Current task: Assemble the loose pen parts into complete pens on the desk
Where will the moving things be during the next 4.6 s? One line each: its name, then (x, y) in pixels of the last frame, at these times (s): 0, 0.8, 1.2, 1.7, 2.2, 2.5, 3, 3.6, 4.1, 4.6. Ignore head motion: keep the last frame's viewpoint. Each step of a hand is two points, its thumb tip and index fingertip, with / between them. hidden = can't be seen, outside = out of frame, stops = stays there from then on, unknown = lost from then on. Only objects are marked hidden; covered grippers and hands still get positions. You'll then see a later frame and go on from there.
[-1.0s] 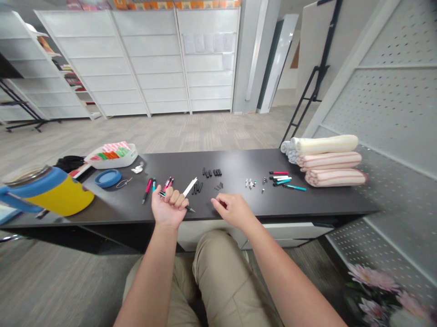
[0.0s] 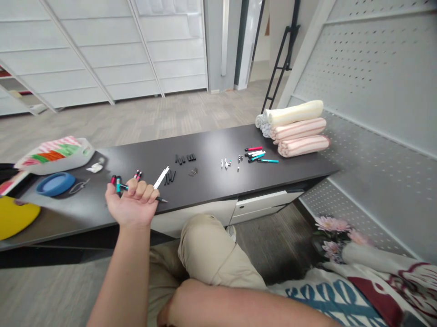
teal pen barrel: (125, 187) (174, 168) (175, 173) stops
black pen grip with tip: (162, 200) (183, 173) (185, 175) stops
left hand: (114, 181)/(130, 196) (158, 158)/(171, 157) (163, 168)/(169, 169) (165, 169)/(171, 169) (166, 169)/(174, 169) (167, 170)/(174, 170) (168, 171)/(175, 170) (162, 168)/(169, 169) stops

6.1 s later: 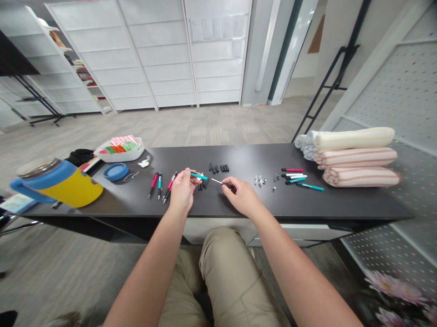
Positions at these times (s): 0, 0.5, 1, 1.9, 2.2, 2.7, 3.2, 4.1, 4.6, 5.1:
teal pen barrel: (199, 176) (213, 185) (204, 178) (180, 176) (182, 175) (182, 175) (182, 174) (184, 175) (189, 177) (208, 182)
white ink refill: (216, 181) (222, 184) (222, 184) (223, 182) (223, 182) (223, 183) (222, 183) (222, 181) (228, 177) (231, 180)
left hand: (191, 167)/(195, 173) (214, 178)/(216, 180) (196, 169)/(200, 172) (175, 170)/(180, 168) (177, 170)/(179, 171) (177, 170)/(178, 172) (177, 170)/(179, 171) (178, 169)/(180, 171) (182, 168)/(183, 172) (201, 172)/(198, 171)
right hand: (224, 187)/(222, 187) (229, 190)/(227, 188) (230, 189)/(228, 189) (230, 189)/(229, 188) (230, 189)/(229, 189) (230, 189)/(229, 189) (230, 189)/(229, 188) (229, 189)/(228, 188) (232, 185)/(230, 185) (228, 187)/(234, 192)

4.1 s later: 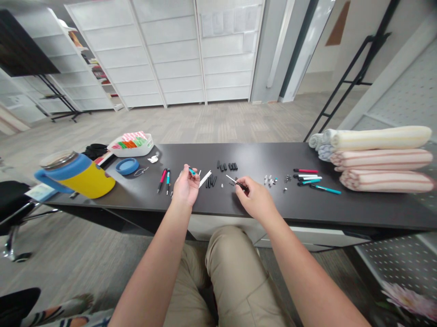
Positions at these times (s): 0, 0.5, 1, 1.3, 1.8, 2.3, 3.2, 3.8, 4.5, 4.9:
teal pen barrel: (192, 172) (197, 173) (216, 180) (218, 180) (221, 181) (225, 182) (228, 184) stops
white ink refill: (231, 179) (237, 175) (240, 179) (240, 179) (239, 179) (233, 183) (235, 187) (234, 186) (234, 185) (243, 179)
left hand: (187, 166)/(189, 168) (191, 164)/(191, 168) (210, 169)/(207, 168) (215, 174)/(213, 170) (222, 178)/(221, 174) (221, 176)/(219, 175) (224, 180)/(224, 179) (224, 181)/(224, 182) (225, 182)/(222, 183) (229, 186)/(231, 184)

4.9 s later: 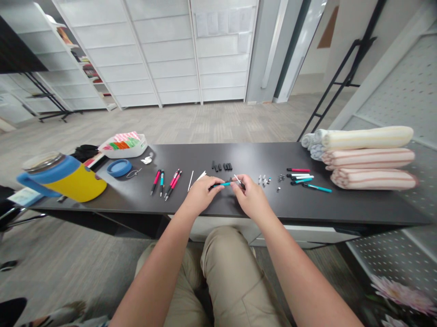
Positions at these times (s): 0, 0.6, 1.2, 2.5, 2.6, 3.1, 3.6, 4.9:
teal pen barrel: (225, 184) (218, 177) (221, 180) (223, 184) (224, 185) (226, 187) (226, 188) (228, 191)
black pen grip with tip: (242, 185) (241, 185) (240, 189) (236, 187) (236, 191) stops
left hand: (223, 187)/(225, 185) (214, 179)/(217, 177) (215, 182)/(219, 180) (218, 184)/(224, 182) (219, 185)/(225, 184) (220, 188)/(226, 186) (220, 188)/(226, 186) (226, 193)/(228, 190)
right hand: (232, 184)/(234, 182) (235, 184)/(234, 184) (231, 187)/(228, 184) (231, 188)/(231, 191) (232, 191)/(233, 189) (234, 192)/(234, 195) (234, 193)/(235, 192) (235, 189)/(235, 201)

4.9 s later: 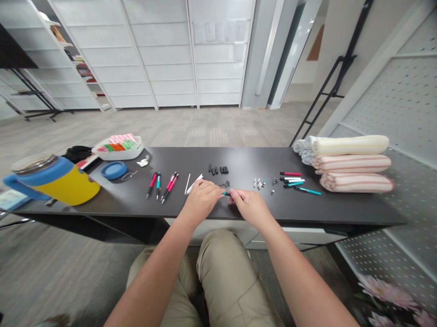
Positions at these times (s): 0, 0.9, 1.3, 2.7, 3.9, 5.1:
black pen grip with tip: (231, 194) (229, 193) (232, 194) (234, 195) (244, 189) (235, 183)
white ink refill: hidden hidden hidden hidden (210, 174) (217, 181)
left hand: (222, 196)/(225, 193) (221, 195)/(224, 192) (222, 196)/(225, 192) (223, 196)/(226, 195) (207, 180)/(210, 175) (211, 184)/(212, 184)
right hand: (231, 191)/(231, 204) (231, 195)/(229, 196) (230, 195)/(227, 194) (230, 197)/(229, 196) (239, 188)/(240, 186) (231, 182)/(229, 183)

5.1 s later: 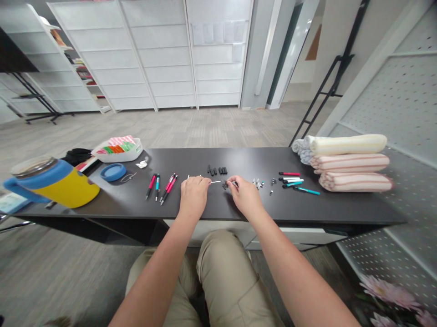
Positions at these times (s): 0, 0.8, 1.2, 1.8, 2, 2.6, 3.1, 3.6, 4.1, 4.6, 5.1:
black pen grip with tip: (234, 183) (233, 184) (230, 185) (234, 182) (232, 184) (229, 185) (224, 190) stops
left hand: (210, 185)/(211, 185) (211, 186)/(213, 186) (213, 187)/(215, 187) (211, 186)/(212, 186) (210, 185)/(211, 186) (213, 187)/(214, 187) (216, 193)/(219, 187) stops
right hand: (230, 183)/(228, 184) (229, 183)/(227, 184) (226, 185)/(224, 186) (229, 183)/(231, 179) (229, 184)/(228, 182) (227, 187)/(222, 185) (220, 192)/(219, 189) (220, 192)/(217, 188) (221, 190)/(219, 190) stops

